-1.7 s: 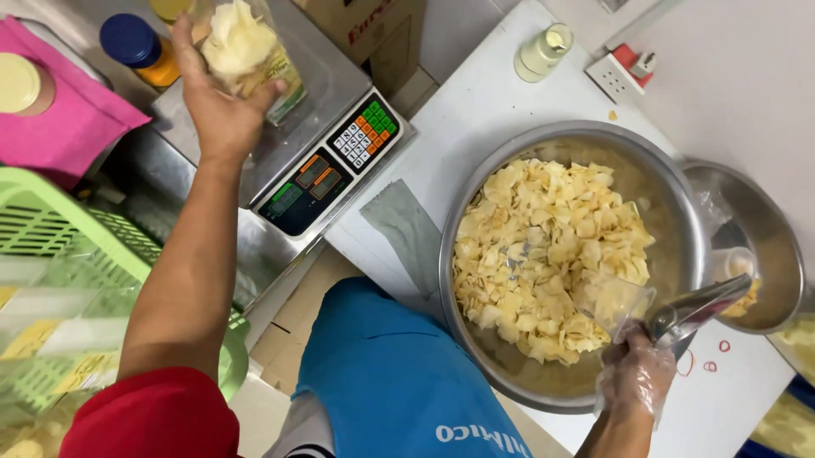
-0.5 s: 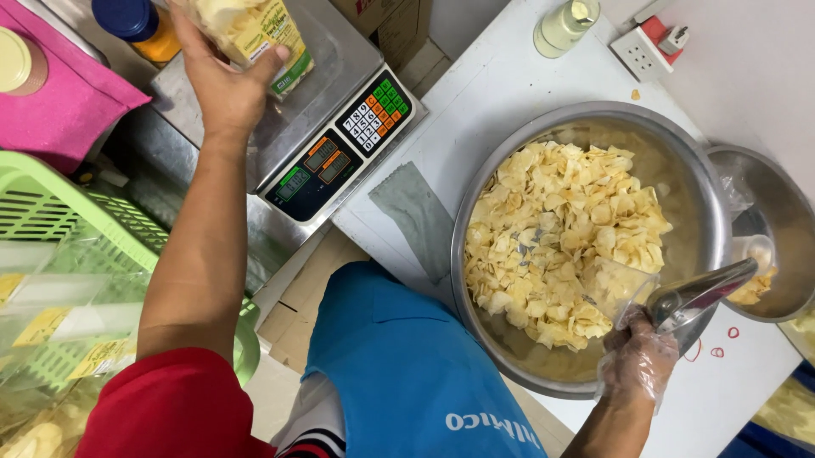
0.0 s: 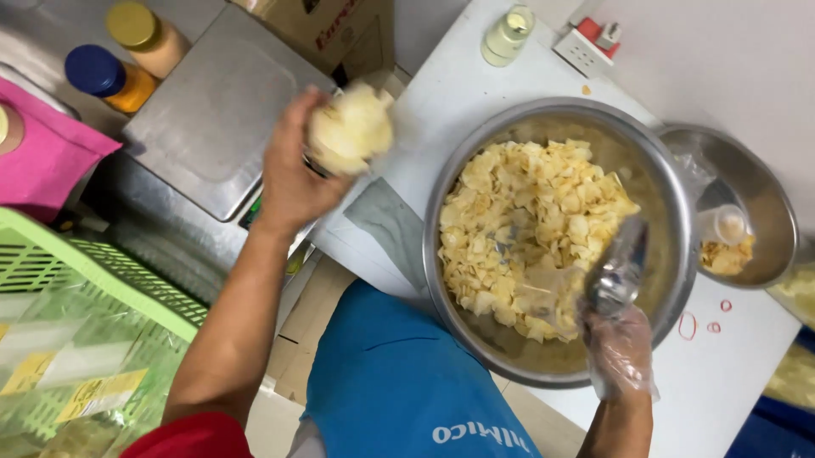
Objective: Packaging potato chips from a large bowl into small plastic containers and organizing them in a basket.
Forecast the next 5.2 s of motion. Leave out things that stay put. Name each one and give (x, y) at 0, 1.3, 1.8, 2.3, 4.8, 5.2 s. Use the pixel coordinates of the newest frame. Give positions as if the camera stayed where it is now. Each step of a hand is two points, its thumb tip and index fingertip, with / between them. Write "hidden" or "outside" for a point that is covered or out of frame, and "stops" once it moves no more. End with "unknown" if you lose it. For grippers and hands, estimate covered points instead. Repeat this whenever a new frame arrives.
metal scoop: (620, 265) (579, 309) (609, 298) (565, 243) hidden (604, 200)
clear plastic funnel cup: (554, 295) (570, 361) (577, 335) (520, 279) hidden (538, 217)
clear chip bag with yellow label: (349, 130) (491, 247) (445, 252) outside outside hidden
left hand: (359, 161)/(318, 98) (515, 275)/(547, 273) (471, 305)/(428, 236) outside unknown
right hand: (579, 303)/(579, 303) (604, 367)/(599, 360) (611, 344)/(610, 342) (545, 285)/(549, 298) unknown

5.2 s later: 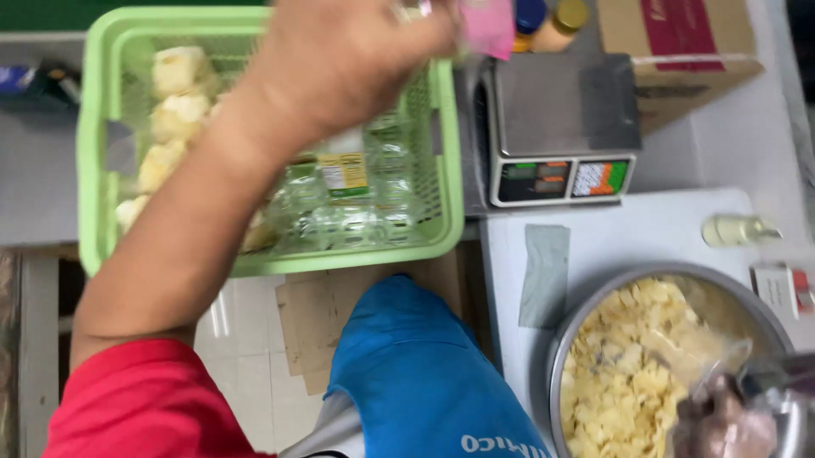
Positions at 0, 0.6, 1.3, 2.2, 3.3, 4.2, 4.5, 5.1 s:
metal scoop: (779, 388) (789, 399) (715, 425) (616, 340) (788, 433) (651, 391) (606, 378) (591, 384)
clear plastic funnel cup: (698, 356) (672, 388) (670, 456) (676, 262) (729, 376) (721, 316) (721, 304) (734, 308)
clear chip bag with yellow label: (439, 19) (655, 396) outside (651, 287) (698, 343) (688, 309) (688, 298) (701, 299)
left hand: (494, 54)/(483, 70) (689, 401)/(667, 389) outside/(693, 420) (650, 303)/(699, 222) (694, 386)/(766, 362) (685, 336)/(731, 265) (685, 326)/(730, 257) (697, 330)/(745, 259)
right hand: (703, 388)/(701, 386) (705, 418)/(710, 424) outside/(685, 455) (600, 347)/(599, 352) outside (646, 414)/(650, 416) (615, 409)/(619, 395) (602, 412)/(596, 407)

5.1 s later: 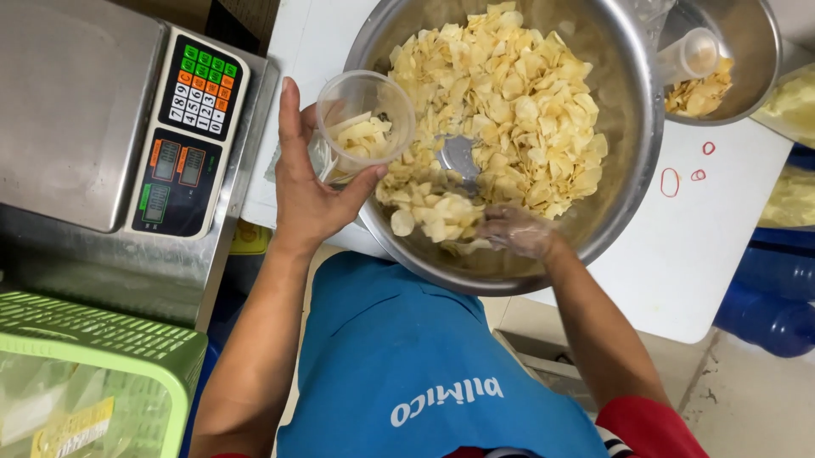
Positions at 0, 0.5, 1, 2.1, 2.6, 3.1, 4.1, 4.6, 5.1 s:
metal scoop: (448, 221) (523, 154) (518, 149) (437, 199) (519, 146) (467, 120) (527, 46) (408, 50) (423, 59)
clear plastic funnel cup: (364, 120) (461, 162) (396, 144) (384, 134) (416, 149) (415, 141) (448, 159) (400, 154) (399, 160)
clear chip bag with yellow label: (334, 160) (427, 174) (367, 168) (350, 172) (372, 170) (377, 160) (394, 177) (356, 176) (349, 175)
left hand: (383, 167)/(286, 86) (452, 203)/(429, 122) (413, 189)/(332, 115) (384, 182)/(300, 111) (401, 191)/(341, 115) (401, 185)/(349, 104) (417, 201)/(381, 113) (380, 204)/(313, 120) (375, 202)/(313, 123)
right hand: (476, 230)/(471, 229) (571, 163)/(589, 174) (543, 179)/(545, 173) (460, 200)/(455, 197) (579, 151)/(567, 149) (556, 108)/(547, 100) (509, 137)/(513, 129) (435, 158)/(430, 148) (430, 155)/(427, 134)

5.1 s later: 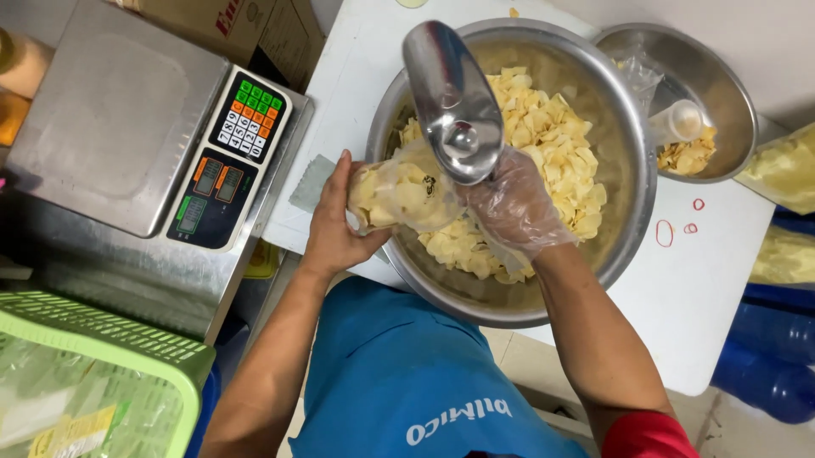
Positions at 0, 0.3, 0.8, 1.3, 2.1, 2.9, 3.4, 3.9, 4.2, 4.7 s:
metal scoop: (453, 104) (455, 112) (478, 203) (440, 204) (502, 162) (489, 183) (434, 217) (532, 202) (529, 179) (580, 162)
clear plastic funnel cup: (423, 188) (395, 183) (384, 181) (389, 177) (445, 180) (388, 170) (396, 170) (429, 174) (456, 180) (480, 170)
clear chip bag with yellow label: (374, 200) (364, 206) (358, 207) (362, 207) (403, 187) (360, 195) (366, 200) (388, 189) (422, 190) (433, 188)
left hand: (395, 227)/(349, 152) (391, 220)/(347, 149) (391, 218)/(344, 148) (390, 214)/(342, 145) (415, 215)/(383, 133) (389, 206)/(332, 136) (394, 204)/(338, 137) (402, 209)/(369, 136) (422, 217)/(414, 139) (450, 216)/(419, 135)
right hand: (453, 185)/(452, 167) (459, 190)/(455, 167) (477, 233)/(493, 222) (442, 220)/(443, 222) (578, 173)/(574, 135) (498, 209)/(507, 203) (444, 220)/(442, 225) (560, 227)/(549, 233) (586, 199)/(593, 148) (627, 198)/(626, 154)

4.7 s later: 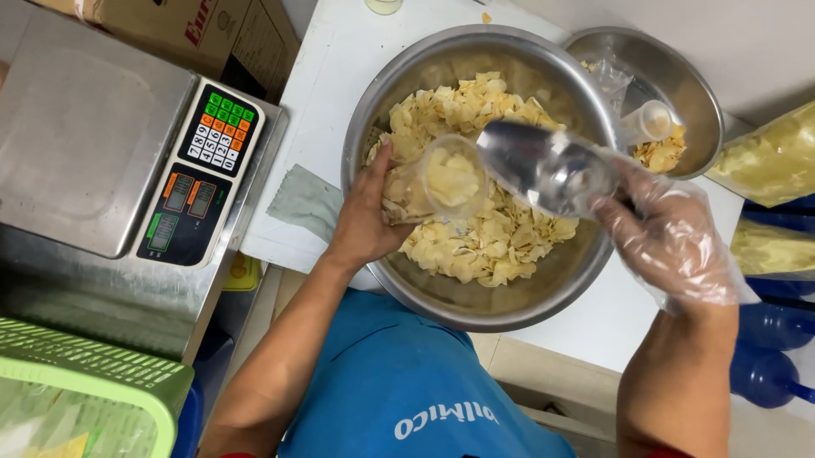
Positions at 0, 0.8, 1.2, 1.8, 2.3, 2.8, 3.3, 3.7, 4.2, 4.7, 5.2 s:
metal scoop: (545, 168) (480, 82) (561, 134) (566, 180) (596, 188) (595, 186) (595, 183) (590, 184) (606, 153) (626, 187) (589, 175)
clear plastic funnel cup: (451, 177) (413, 183) (491, 202) (499, 224) (523, 228) (529, 222) (530, 220) (526, 220) (512, 219) (533, 241) (521, 240)
clear chip bag with yellow label: (405, 196) (351, 208) (354, 185) (358, 182) (218, 122) (24, 112) (9, 118) (10, 114) (302, 105) (404, 141) (419, 206)
left hand: (424, 223)/(388, 143) (371, 235)/(314, 159) (371, 223)/(310, 144) (391, 220)/(314, 136) (251, 149)/(139, 90) (87, 121)/outside (66, 128)/outside (83, 119)/outside (278, 123)/(313, 84) (396, 155)/(435, 134) (439, 206)/(458, 188)
right hand: (590, 203)/(589, 159) (460, 172)/(458, 180) (522, 192)/(532, 216) (532, 225)/(536, 240) (549, 232)/(550, 242) (550, 232)/(549, 230) (547, 228)/(550, 228) (542, 226)/(544, 228) (538, 213)/(561, 222) (572, 244)/(578, 250) (558, 227)/(567, 246)

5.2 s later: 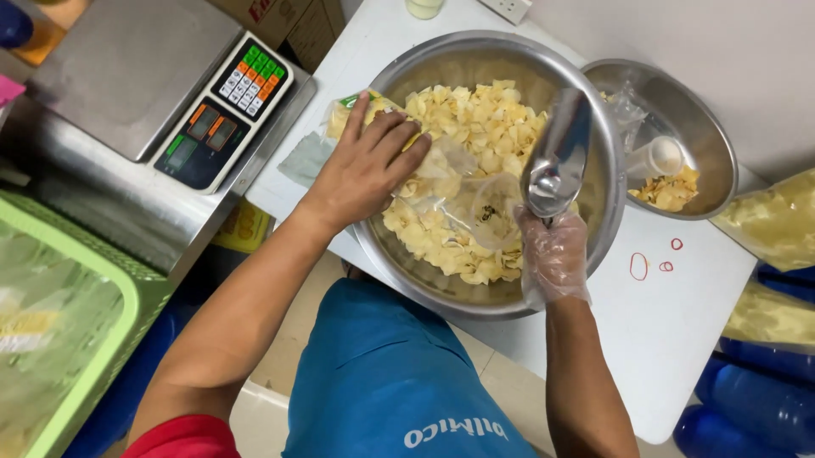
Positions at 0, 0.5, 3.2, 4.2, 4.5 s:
metal scoop: (558, 155) (570, 227) (396, 205) (360, 223) (256, 253)
clear plastic funnel cup: (488, 210) (518, 262) (369, 249) (330, 258) (243, 312)
clear chip bag with yellow label: (395, 153) (386, 169) outside stops
left hand: (413, 156)/(429, 137) (386, 213)/(357, 142) outside outside outside
right hand: (524, 204)/(529, 221) (534, 261)/(542, 271) (380, 258)/(387, 259) (359, 267)/(356, 273) (269, 287)/(250, 306)

